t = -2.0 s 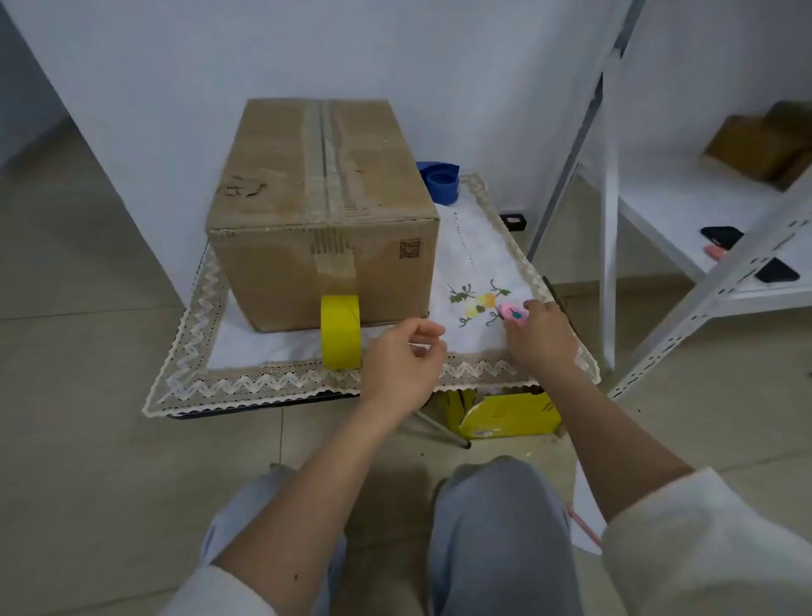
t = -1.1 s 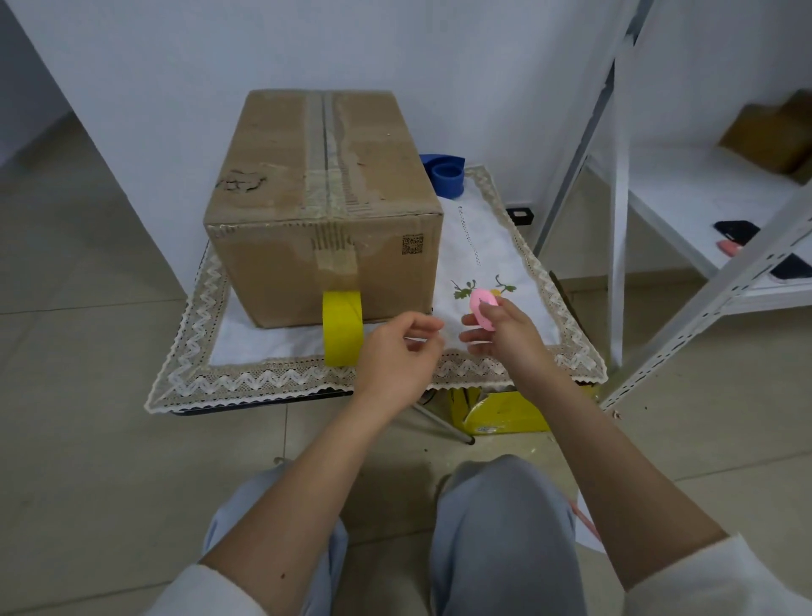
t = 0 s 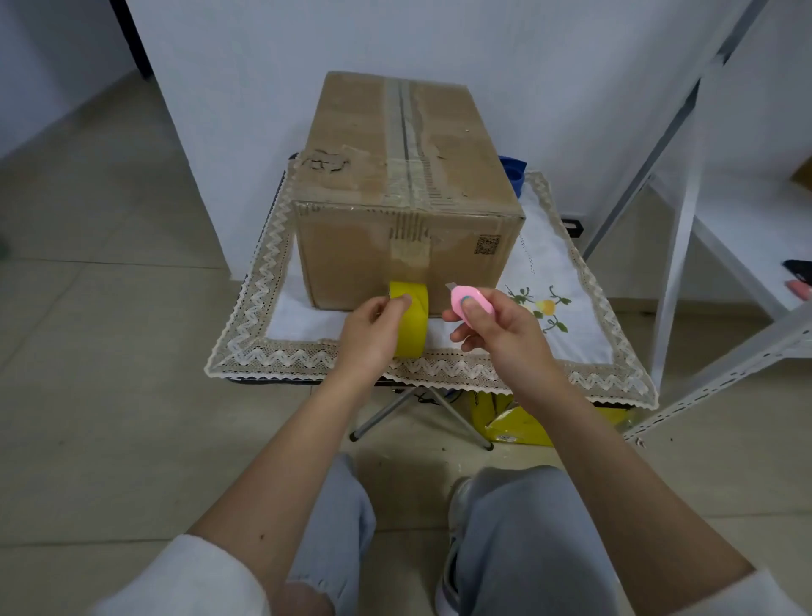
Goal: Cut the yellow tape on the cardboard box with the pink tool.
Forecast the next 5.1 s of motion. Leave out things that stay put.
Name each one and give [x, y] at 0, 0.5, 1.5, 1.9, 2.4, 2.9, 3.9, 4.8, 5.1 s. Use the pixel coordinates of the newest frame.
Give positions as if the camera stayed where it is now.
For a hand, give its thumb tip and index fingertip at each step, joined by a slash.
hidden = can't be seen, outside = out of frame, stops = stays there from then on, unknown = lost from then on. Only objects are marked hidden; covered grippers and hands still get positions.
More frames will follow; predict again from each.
small pink cutter: [471, 302] [425, 275] [407, 279] [408, 279] [408, 279] [411, 280] [406, 280] [421, 285] [427, 284]
right hand: [465, 303]/[451, 295] [421, 278]/[417, 269] [408, 283]/[415, 278] [413, 285]/[422, 280] [425, 294]/[424, 287] [429, 293]/[428, 283] [437, 296]/[430, 290] [445, 299]/[439, 290] [455, 301]/[441, 292]

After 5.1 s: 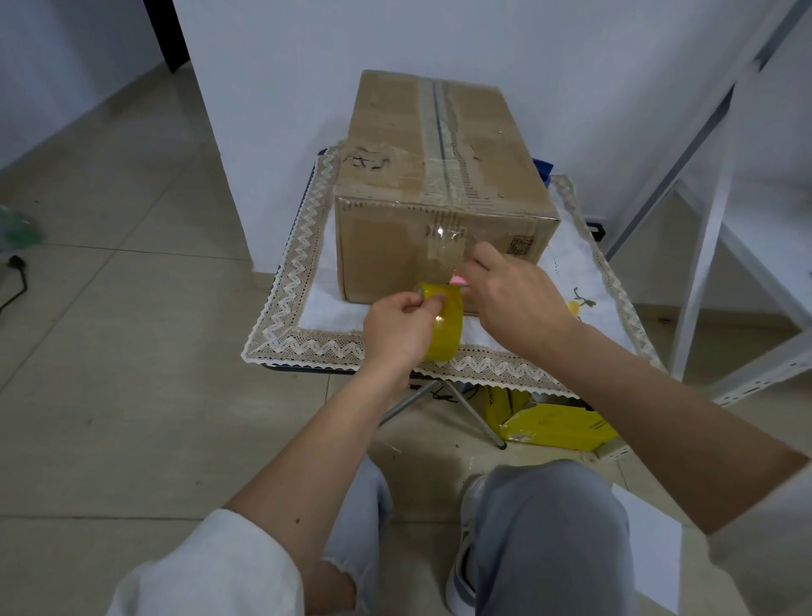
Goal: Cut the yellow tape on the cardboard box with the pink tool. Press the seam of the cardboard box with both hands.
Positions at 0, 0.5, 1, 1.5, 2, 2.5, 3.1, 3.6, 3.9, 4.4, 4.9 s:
yellow tape roll: [441, 323] [438, 322] [435, 322] [434, 335] [507, 339] [583, 313] [559, 311] stops
small pink cutter: [459, 281] [471, 282] [466, 285] [494, 297] [566, 307] [636, 318] [607, 332] [607, 340] stops
left hand: [442, 292]/[439, 303] [437, 290]/[429, 299] [433, 292]/[423, 302] [435, 306]/[433, 321] [513, 319]/[511, 334] [591, 322]/[594, 303] [573, 327]/[577, 316] [584, 328]/[588, 311] [571, 292]/[581, 283] [438, 192]/[443, 177] [442, 215]/[435, 204]
right hand: [486, 298]/[473, 289] [470, 284]/[467, 277] [468, 294]/[468, 288] [489, 300]/[485, 292] [560, 308]/[554, 293] [631, 314]/[633, 311] [605, 330]/[612, 326] [615, 328]/[623, 323] [594, 269]/[593, 264] [483, 210]/[489, 199] [465, 214]/[471, 203]

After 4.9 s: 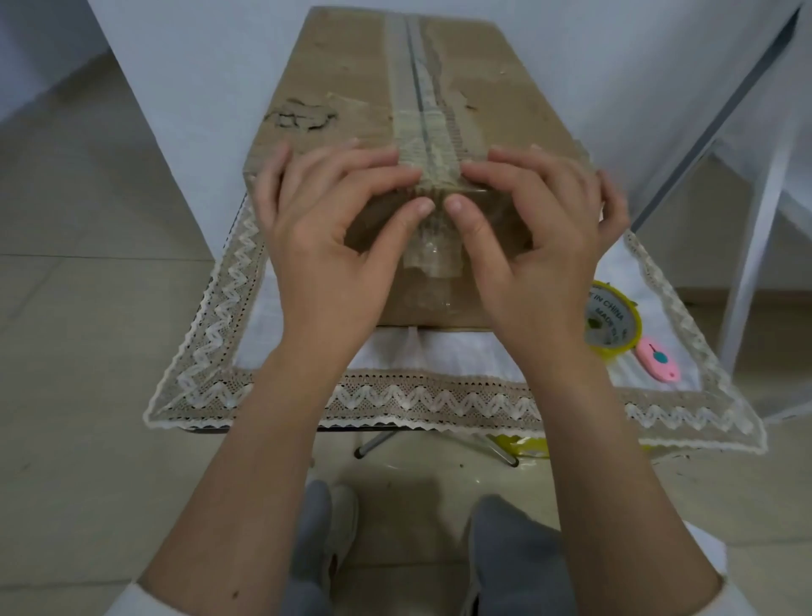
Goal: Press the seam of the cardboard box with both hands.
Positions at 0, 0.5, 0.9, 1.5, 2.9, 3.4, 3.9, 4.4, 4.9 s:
left hand: [423, 192]/[411, 175] [425, 207]/[409, 179] [423, 218]/[408, 177] [427, 228]/[407, 176] [410, 270]/[400, 173] [425, 255]/[399, 172] [415, 248]/[392, 168] [401, 212]/[398, 170] [408, 273]/[400, 169]
right hand: [459, 189]/[469, 171] [459, 201]/[475, 177] [454, 216]/[478, 173] [445, 231]/[477, 170] [421, 255]/[478, 170] [411, 271]/[478, 173] [444, 280]/[479, 165] [453, 218]/[477, 168] [444, 284]/[481, 164]

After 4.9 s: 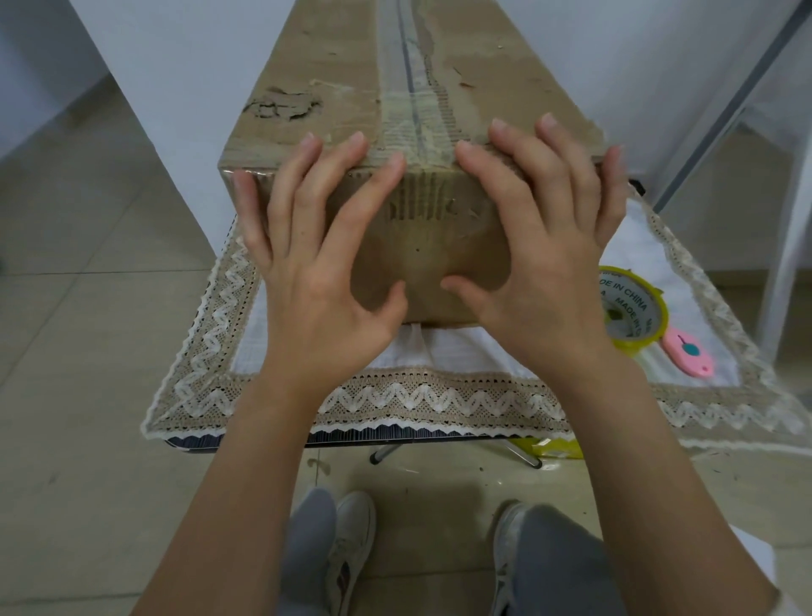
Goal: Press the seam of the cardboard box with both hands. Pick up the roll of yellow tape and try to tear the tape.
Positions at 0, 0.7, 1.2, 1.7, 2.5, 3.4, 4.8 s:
yellow tape roll: [627, 312] [627, 312] [627, 312] [627, 312] [627, 312] [627, 312] [641, 285]
left hand: [402, 272]/[383, 158] [450, 226]/[395, 153] [407, 216]/[394, 154] [400, 218]/[397, 153] [410, 173]/[410, 131] [610, 295]/[634, 277] [686, 331]/[663, 297]
right hand: [442, 282]/[474, 146] [471, 266]/[509, 155] [406, 266]/[487, 150] [450, 264]/[493, 154] [473, 159]/[461, 140] [709, 238]/[695, 241] [684, 260]/[655, 272]

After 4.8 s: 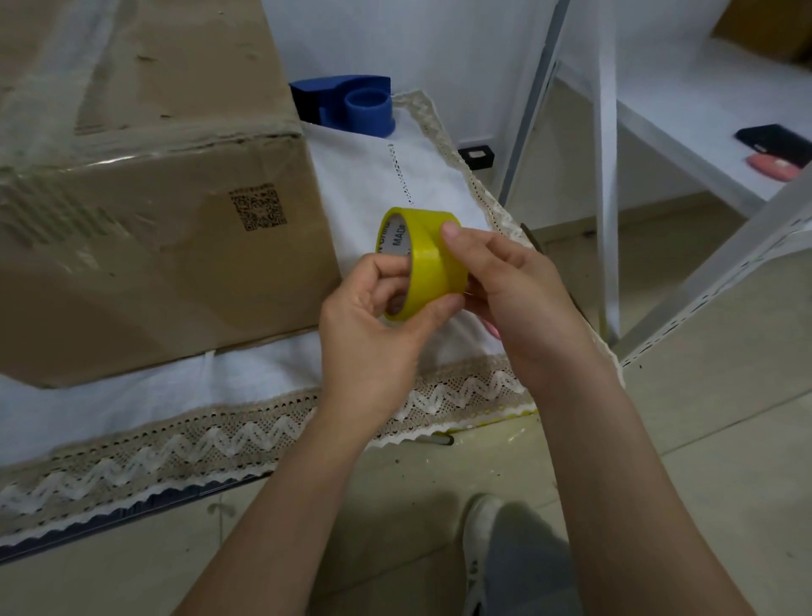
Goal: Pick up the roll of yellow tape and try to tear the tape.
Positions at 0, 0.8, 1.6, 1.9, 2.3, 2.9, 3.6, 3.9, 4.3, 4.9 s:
yellow tape roll: [421, 263] [398, 257] [410, 256] [413, 257] [413, 258] [412, 256] stops
left hand: [463, 304]/[431, 273] [432, 292]/[411, 264] [427, 289]/[426, 246] [436, 298]/[433, 255] [438, 300]/[433, 256] [436, 299]/[430, 253] [434, 299]/[430, 254] [432, 296]/[423, 250] [431, 300]/[424, 255] [434, 298]/[424, 247]
right hand: [444, 230]/[432, 246] [427, 265]/[408, 234] [411, 263]/[400, 243] [427, 268]/[401, 249] [428, 276]/[404, 251] [429, 266]/[407, 242] [432, 270]/[406, 248] [436, 278]/[403, 246] [435, 278]/[403, 246] [437, 275]/[397, 242]

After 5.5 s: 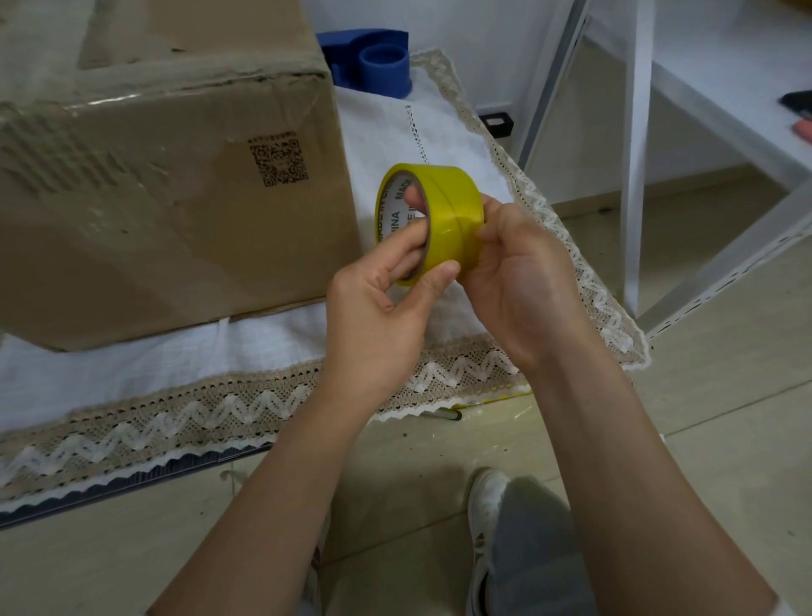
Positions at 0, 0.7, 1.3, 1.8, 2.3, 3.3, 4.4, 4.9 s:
yellow tape roll: [430, 222] [425, 217] [424, 240] [408, 248] [434, 225] [423, 209] [435, 214] [432, 206]
left hand: [456, 264]/[447, 210] [446, 248]/[436, 196] [443, 248]/[443, 210] [398, 212]/[414, 231] [416, 222]/[433, 215] [435, 242]/[421, 214] [463, 259]/[442, 234] [462, 255]/[441, 225]
right hand: [475, 233]/[425, 213] [458, 221]/[463, 168] [458, 207]/[455, 207] [526, 166]/[516, 167] [489, 190]/[488, 199] [453, 214]/[444, 200] [475, 219]/[473, 237] [475, 238]/[455, 219]

